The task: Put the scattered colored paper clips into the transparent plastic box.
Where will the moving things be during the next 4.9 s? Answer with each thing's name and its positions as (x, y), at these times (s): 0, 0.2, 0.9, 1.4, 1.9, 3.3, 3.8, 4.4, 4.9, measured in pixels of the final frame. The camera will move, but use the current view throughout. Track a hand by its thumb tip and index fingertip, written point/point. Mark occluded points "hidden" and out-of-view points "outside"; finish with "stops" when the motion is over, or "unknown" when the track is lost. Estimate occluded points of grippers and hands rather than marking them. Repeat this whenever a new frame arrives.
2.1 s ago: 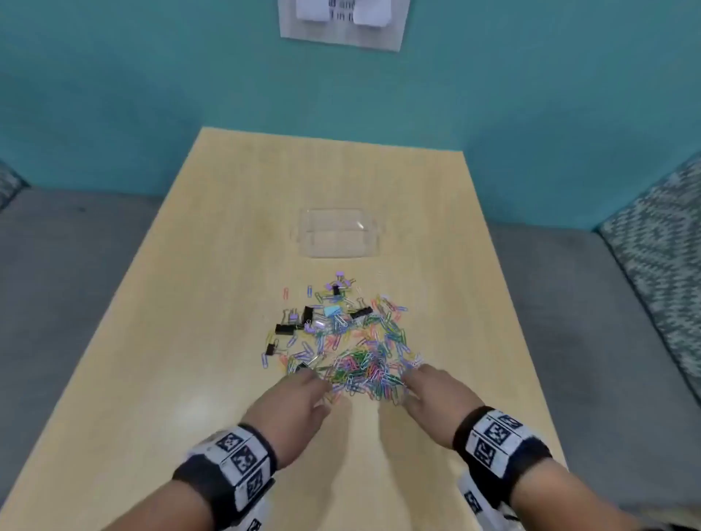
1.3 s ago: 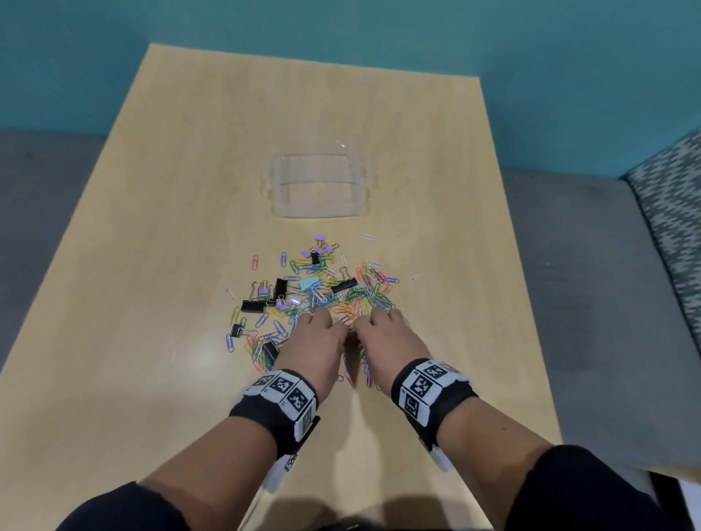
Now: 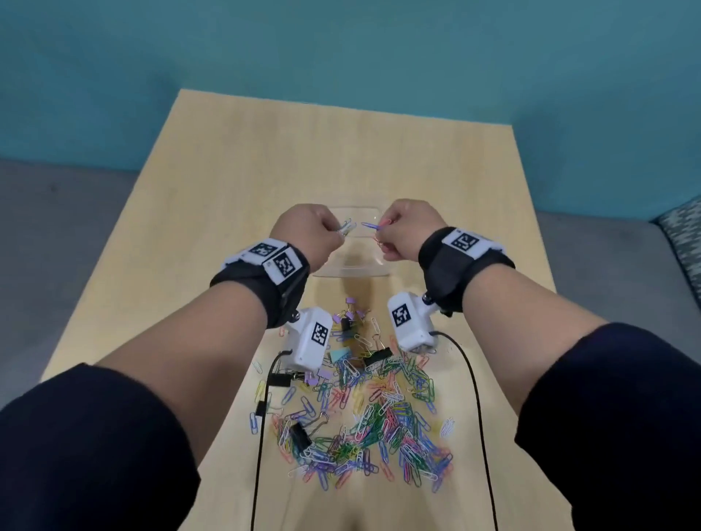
pile of colored paper clips: (378, 427) (378, 427) (387, 380) (391, 395) (390, 445) (400, 444) (390, 432) (396, 440) (390, 440)
handful of colored paper clips: (346, 227) (351, 259) (351, 259) (351, 259) (351, 259) hidden hidden hidden hidden
handful of colored paper clips: hidden hidden hidden hidden hidden hidden hidden (374, 420) (356, 371)
handful of colored paper clips: hidden hidden hidden hidden hidden hidden hidden (424, 423) (419, 368)
left hand: (343, 236)/(343, 232) (333, 235)/(329, 220) (390, 454)/(385, 389) (368, 433)/(378, 427) (367, 412)/(366, 410) (385, 480)/(385, 402) (360, 438)/(371, 428) (362, 423)/(371, 420) (358, 356)/(355, 350)
right hand: (378, 236)/(380, 231) (390, 234)/(396, 221) (395, 468)/(392, 393) (426, 444)/(404, 418) (415, 422)/(419, 416) (416, 495)/(402, 403) (425, 447)/(409, 425) (432, 418)/(428, 424) (418, 352)/(422, 351)

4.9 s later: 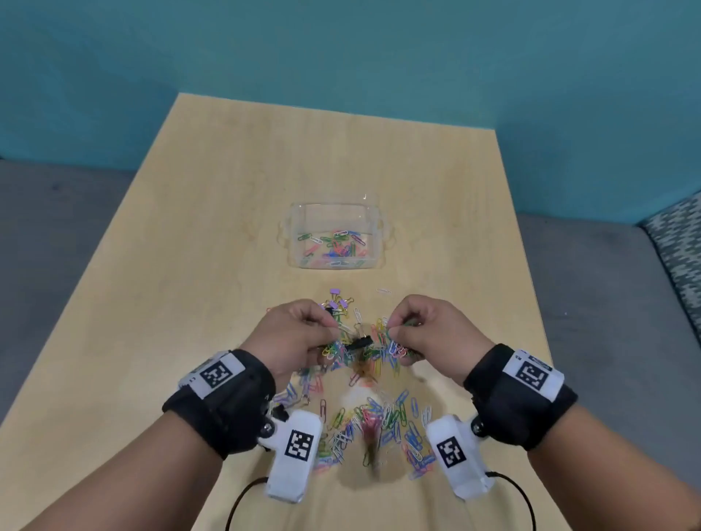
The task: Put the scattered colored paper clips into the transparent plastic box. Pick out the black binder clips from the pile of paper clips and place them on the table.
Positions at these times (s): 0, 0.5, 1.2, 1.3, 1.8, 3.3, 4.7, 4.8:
pile of colored paper clips: (372, 427) (372, 427) (372, 427) (374, 418) (366, 385) (356, 426) (356, 426) (315, 457)
handful of colored paper clips: (333, 350) (317, 217) hidden hidden hidden hidden hidden hidden
handful of colored paper clips: (392, 348) (356, 223) hidden hidden hidden hidden hidden hidden
left hand: (335, 337)/(332, 331) (315, 209)/(312, 202) (346, 376)/(345, 344) (354, 441)/(356, 385) (362, 436)/(358, 389) (328, 341)/(324, 327) (254, 478)/(259, 422) (270, 457)/(272, 420)
right hand: (392, 334)/(395, 333) (357, 215)/(356, 211) (400, 389)/(397, 331) (406, 452)/(398, 372) (372, 446)/(370, 387) (397, 338)/(405, 331) (376, 435)/(381, 397) (346, 456)/(346, 403)

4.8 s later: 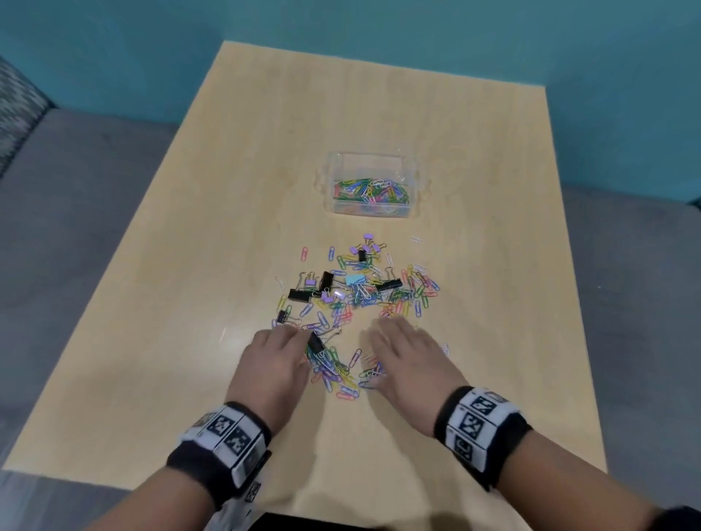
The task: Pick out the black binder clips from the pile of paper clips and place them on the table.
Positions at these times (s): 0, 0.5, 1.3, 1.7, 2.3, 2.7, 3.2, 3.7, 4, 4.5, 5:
pile of colored paper clips: (350, 361) (390, 350) (402, 342) (402, 342) (402, 342) (326, 366) (398, 332) (329, 382) stops
large black binder clip: (315, 343) (283, 328) (248, 349) (228, 361) stops
small black binder clip: (283, 316) (283, 316) (271, 309) (265, 306) (241, 306) stops
left hand: (304, 373)/(307, 342) (283, 344)/(279, 331) (265, 342)/(275, 326) (256, 315)/(257, 314) (293, 344)/(303, 327) (294, 359)/(294, 334) (303, 355)/(312, 348) (299, 345)/(317, 323) (298, 351)/(315, 327) (298, 356)/(312, 338) (301, 352)/(311, 336)
right hand: (373, 377)/(375, 335) (325, 437)/(325, 377) (310, 410)/(311, 358) (288, 391)/(287, 344) (317, 394)/(329, 350) (324, 377)/(333, 332) (315, 368)/(319, 333) (324, 353)/(329, 319) (325, 355)/(324, 319) (333, 353)/(333, 326) (338, 355)/(328, 319)

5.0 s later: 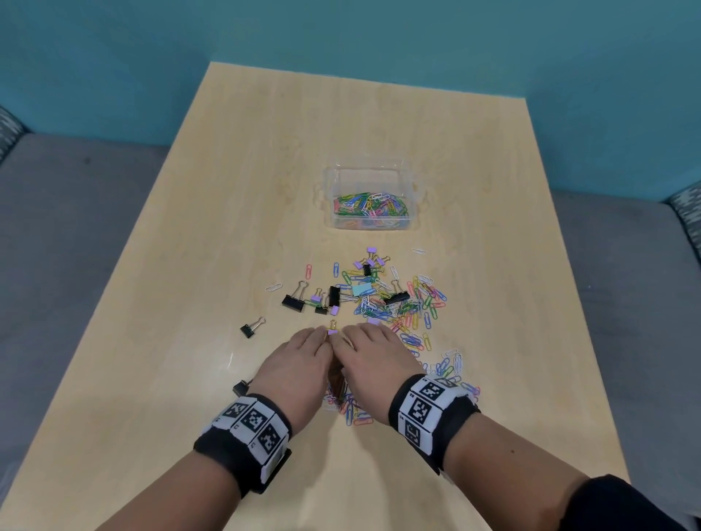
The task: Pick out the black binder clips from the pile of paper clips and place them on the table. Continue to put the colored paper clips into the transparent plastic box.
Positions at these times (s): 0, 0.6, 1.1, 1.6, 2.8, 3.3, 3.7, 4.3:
pile of colored paper clips: (348, 405) (355, 397) (367, 391) (424, 365) (369, 393) (363, 390) (352, 392) (391, 374)
light blue binder clip: (363, 288) (363, 288) (363, 288) (363, 288) hidden (339, 335) (300, 339) (300, 339)
small purple binder clip: (333, 332) (313, 334) (297, 336) stops
left hand: (315, 374)/(322, 355) (304, 409)/(313, 383) (354, 359)/(377, 326) (357, 364)/(371, 346) (344, 351)/(370, 312) (329, 349)/(328, 334) (328, 385)/(325, 367) (375, 413)/(381, 368)
right hand: (352, 374)/(339, 338) (349, 337)/(331, 324) (401, 386)/(384, 359) (363, 403)/(357, 362) (391, 361)/(383, 338) (395, 376)/(387, 342) (374, 403)/(367, 364) (402, 390)/(403, 349)

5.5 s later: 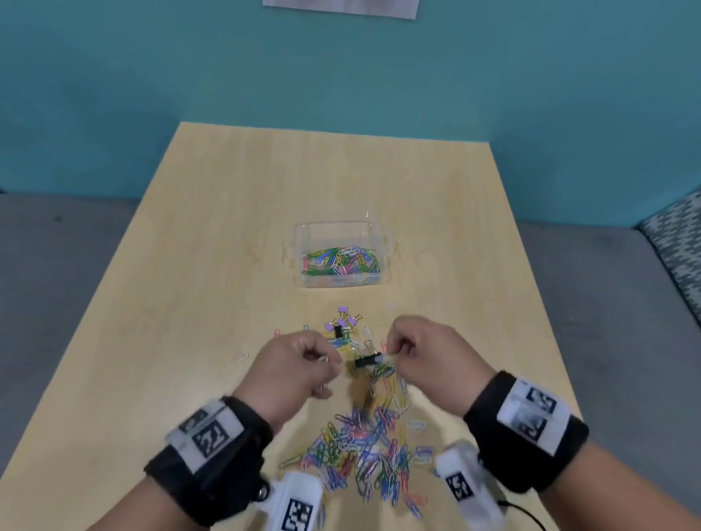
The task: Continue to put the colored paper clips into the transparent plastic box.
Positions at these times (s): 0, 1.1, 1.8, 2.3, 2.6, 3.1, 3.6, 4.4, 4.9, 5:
pile of colored paper clips: (364, 451) (364, 451) (378, 461) (368, 444) (370, 446) (366, 428) stops
left hand: (332, 370)/(336, 369) outside (363, 479)/(355, 408) (338, 429)/(352, 416) (342, 422)/(348, 422) (348, 390)/(344, 386) (338, 238)/(335, 234) (307, 330)/(321, 299) (314, 358)/(323, 341) (321, 367)/(330, 341)
right hand: (407, 360)/(393, 359) outside (366, 486)/(387, 411) (398, 438)/(378, 418) (401, 429)/(387, 423) (399, 379)/(394, 374) (370, 244)/(368, 237) (394, 335)/(378, 296) (402, 382)/(404, 357) (390, 378)/(386, 350)

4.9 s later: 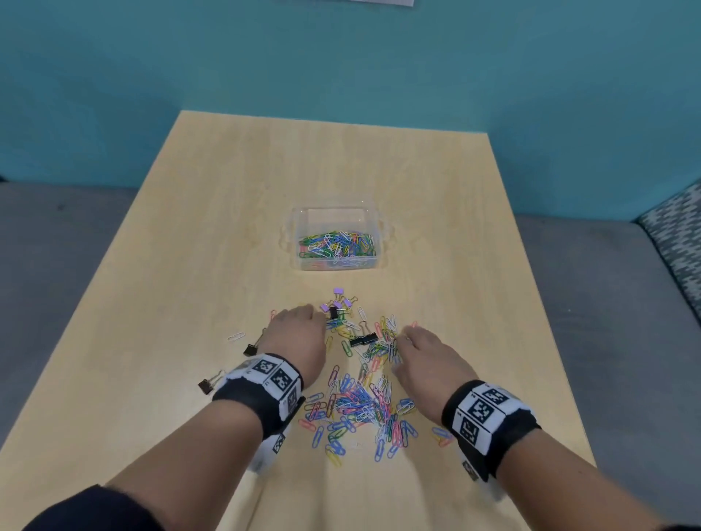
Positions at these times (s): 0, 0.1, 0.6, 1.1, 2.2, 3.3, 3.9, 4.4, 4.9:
medium black binder clip: (299, 343) (299, 343) (299, 343) (299, 343) (299, 343) (213, 347) (164, 378) stops
tiny black binder clip: (333, 313) (333, 313) (334, 310) (335, 306) (309, 295) stops
left hand: (309, 336)/(319, 321) (316, 345)/(325, 322) (325, 344)/(339, 327) (326, 325)/(332, 324) (266, 290)/(273, 287) (227, 353)/(217, 345) (237, 388)/(262, 364) (247, 377)/(278, 353) (171, 357)/(196, 338)
right hand: (396, 360)/(398, 337) (383, 355)/(381, 330) (372, 363)/(360, 339) (363, 347)/(355, 322) (335, 350)/(331, 316) (316, 408)/(311, 363) (302, 401)/(293, 368) (304, 409)/(294, 368) (306, 407)/(295, 368)

